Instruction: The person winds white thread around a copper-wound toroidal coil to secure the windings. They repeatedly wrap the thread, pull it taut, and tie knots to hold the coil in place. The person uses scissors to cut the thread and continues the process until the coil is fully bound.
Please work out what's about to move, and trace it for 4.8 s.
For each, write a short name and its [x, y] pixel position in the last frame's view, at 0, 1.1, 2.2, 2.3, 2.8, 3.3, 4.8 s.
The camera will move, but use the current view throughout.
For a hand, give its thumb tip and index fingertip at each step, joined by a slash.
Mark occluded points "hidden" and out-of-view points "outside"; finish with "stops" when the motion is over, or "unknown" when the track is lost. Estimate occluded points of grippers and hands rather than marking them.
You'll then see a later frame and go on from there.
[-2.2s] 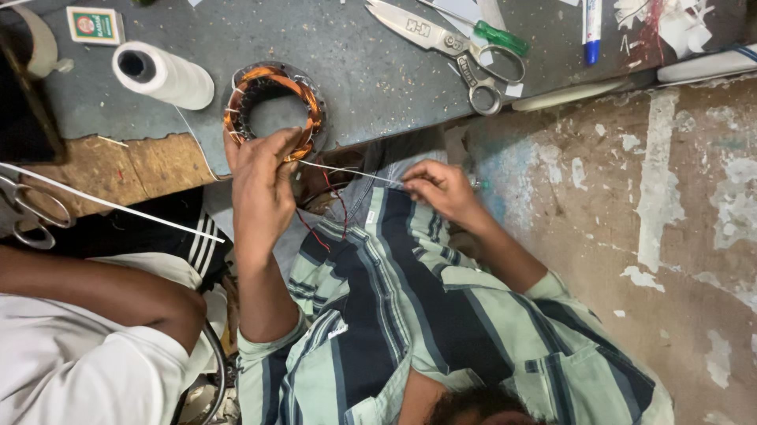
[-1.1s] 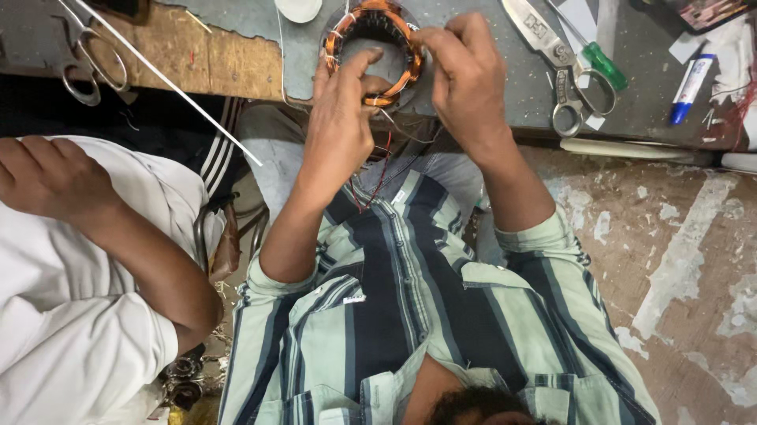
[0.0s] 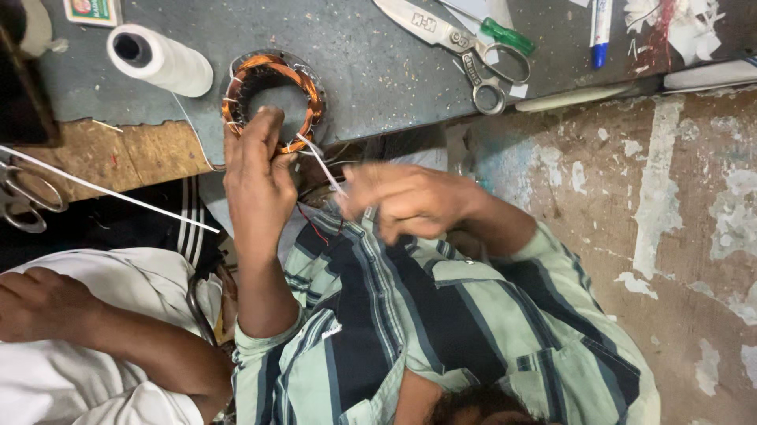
white binding thread: [322, 164] [320, 149] [399, 152] [401, 151] [381, 158] [333, 150] hidden
left hand: [285, 154]/[271, 114] [288, 151]/[295, 135] [299, 157]/[293, 129] [300, 155]/[290, 124] [294, 148]/[278, 125] [282, 151]/[295, 128] [286, 152]/[291, 108]
right hand: [395, 225]/[401, 223] [348, 164]/[353, 169] [520, 124]/[518, 121] [526, 116]/[529, 114] [485, 143]/[481, 137] [385, 177]/[375, 165] [332, 140]/[320, 146]

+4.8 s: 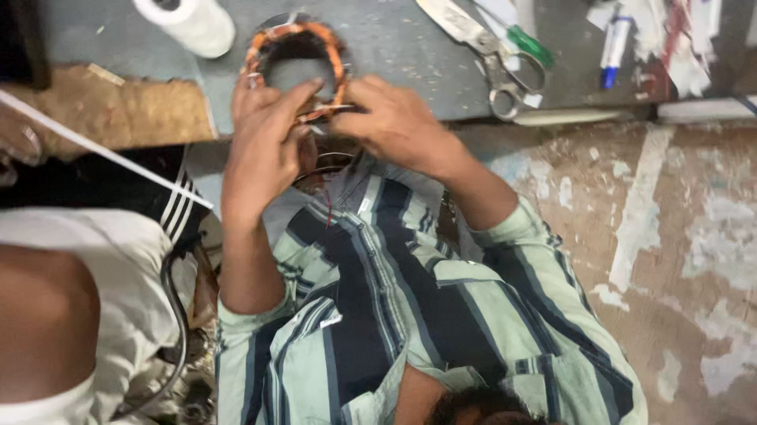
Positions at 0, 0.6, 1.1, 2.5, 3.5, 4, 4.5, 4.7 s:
copper-wound ring coil: [297, 68] [307, 71] [309, 73] [313, 79] [311, 69] [310, 70] [314, 69] [317, 68]
white binding thread: hidden [378, 160] [337, 130] [390, 146] [372, 142] [371, 149] [372, 148] [345, 130]
left hand: [300, 129]/[315, 83] [296, 130]/[321, 118] [310, 125]/[325, 112] [323, 135]/[316, 120] [319, 125]/[326, 85] [319, 120]/[331, 81] [318, 123]/[325, 67] [316, 118]/[321, 61]
right hand: [350, 124]/[337, 127] [453, 194]/[456, 193] [346, 148]/[355, 142] [481, 142]/[472, 153] [446, 157]/[439, 150] [427, 170]/[420, 158] [420, 134]/[417, 123] [389, 67]/[387, 56]

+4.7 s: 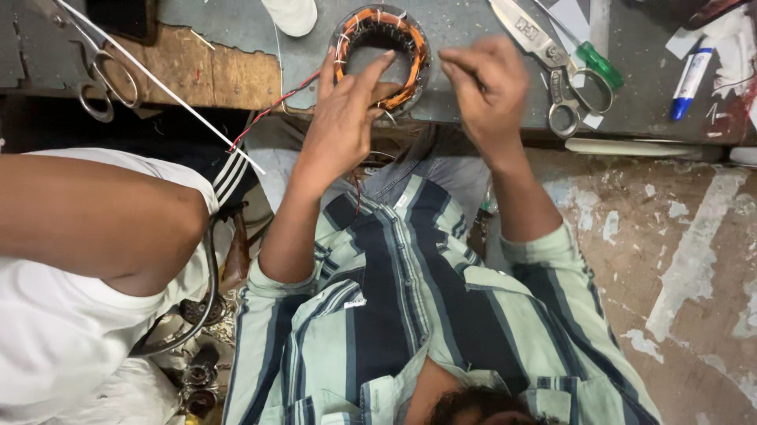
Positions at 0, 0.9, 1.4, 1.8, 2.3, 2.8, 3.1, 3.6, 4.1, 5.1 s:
white binding thread: [396, 122] [412, 82] [405, 111] [403, 95] [423, 136] [414, 136] [408, 135] [393, 135] [387, 130] [396, 153]
left hand: [371, 106]/[387, 51] [365, 104]/[381, 52] [377, 106]/[382, 106] [366, 109]/[379, 104] [372, 107]/[383, 100] [372, 114]/[388, 104] [375, 113]/[388, 101] [376, 110]/[391, 100] [357, 108]/[366, 103] [375, 115]/[371, 98]
right hand: [450, 66]/[450, 55] [416, 110]/[408, 103] [445, 177]/[441, 170] [411, 124]/[397, 116] [451, 196]/[455, 192] [398, 136]/[403, 83] [398, 113]/[386, 68] [390, 173]/[395, 165] [407, 187]/[407, 192] [423, 186]/[431, 184]

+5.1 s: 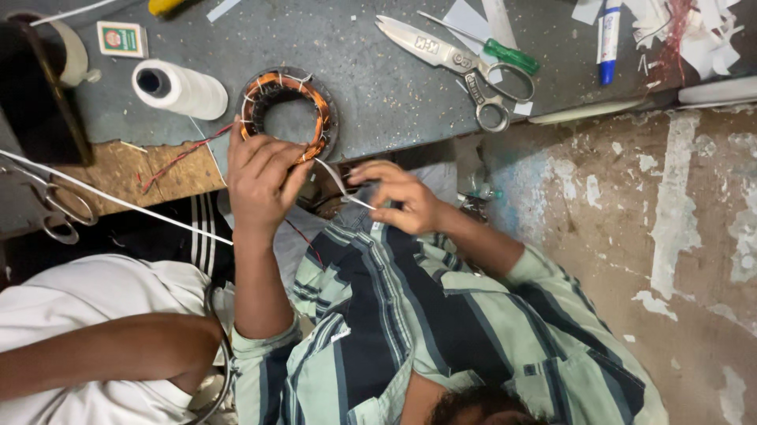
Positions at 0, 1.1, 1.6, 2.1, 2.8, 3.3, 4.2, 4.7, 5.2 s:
white binding thread: [343, 189] [382, 154] [364, 162] [330, 158] [340, 161] [340, 158] [338, 152] [340, 134] [339, 170]
left hand: [312, 162]/[302, 148] [291, 163]/[285, 116] [297, 161]/[292, 116] [301, 160]/[294, 112] [290, 154]/[277, 114] [293, 156]/[287, 114] [295, 158]/[303, 142] [306, 157]/[308, 146] [316, 155]/[302, 144]
right hand: [377, 211]/[385, 208] [473, 149]/[474, 143] [419, 188]/[407, 182] [367, 155]/[358, 147] [322, 83]/[315, 76] [338, 155]/[318, 159] [354, 170]/[359, 161] [346, 147]/[342, 157] [368, 190]/[370, 188]

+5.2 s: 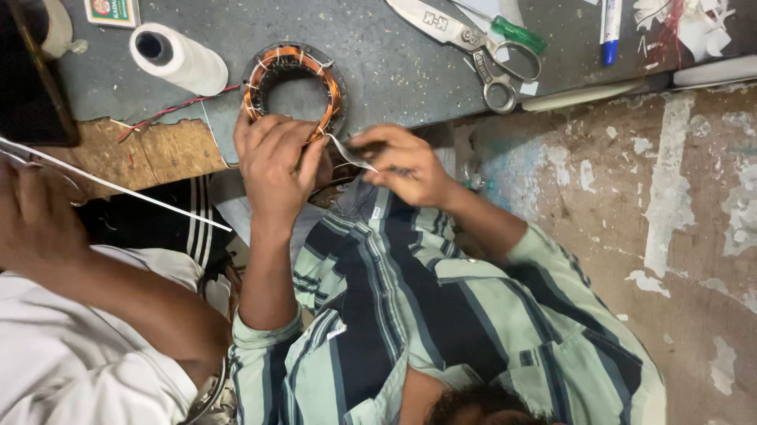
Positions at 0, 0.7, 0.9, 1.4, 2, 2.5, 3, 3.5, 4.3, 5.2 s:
copper-wound ring coil: [295, 92] [287, 111] [294, 108] [290, 107] [287, 108] [287, 108] [295, 104] [298, 102] [296, 112] [302, 112]
white binding thread: [349, 156] [412, 144] [372, 169] [344, 158] [329, 162] [315, 133] [367, 154] [351, 166] [335, 154] [422, 125]
left hand: [327, 140]/[313, 128] [311, 159]/[308, 140] [297, 153]/[307, 136] [301, 148]/[282, 116] [291, 148]/[291, 112] [295, 152]/[289, 109] [299, 157]/[315, 138] [305, 160]/[322, 139] [324, 155]/[307, 134] [319, 158]/[318, 146]
right hand: [378, 177]/[381, 175] [498, 121]/[500, 120] [414, 185]/[411, 181] [336, 78]/[326, 70] [338, 115]/[308, 115] [321, 150]/[313, 149] [392, 201]/[392, 194] [371, 192]/[376, 194] [354, 173]/[358, 179] [585, 75]/[597, 63]

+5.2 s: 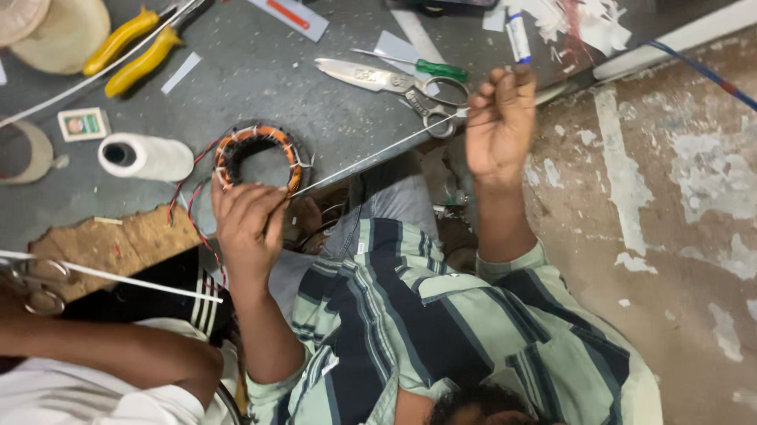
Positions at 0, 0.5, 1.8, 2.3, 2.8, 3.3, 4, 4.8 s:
copper-wound ring coil: [261, 165] [250, 161] [248, 159] [257, 155] [252, 165] [241, 171] [242, 168] [243, 163]
white binding thread: [376, 153] [319, 188] [300, 210] [306, 200] [279, 221] [282, 214] [284, 210] [338, 167]
left hand: [286, 202]/[282, 192] [274, 196]/[254, 154] [272, 195]/[244, 157] [281, 194]/[284, 181] [242, 211]/[257, 201] [270, 209]/[259, 201] [270, 214]/[259, 202] [268, 198]/[246, 166]
right hand: [506, 82]/[514, 70] [356, 159]/[342, 150] [341, 212]/[334, 207] [326, 226]/[322, 225] [315, 266]/[319, 265] [309, 228]/[318, 232] [323, 218]/[326, 221] [409, 99]/[408, 90]

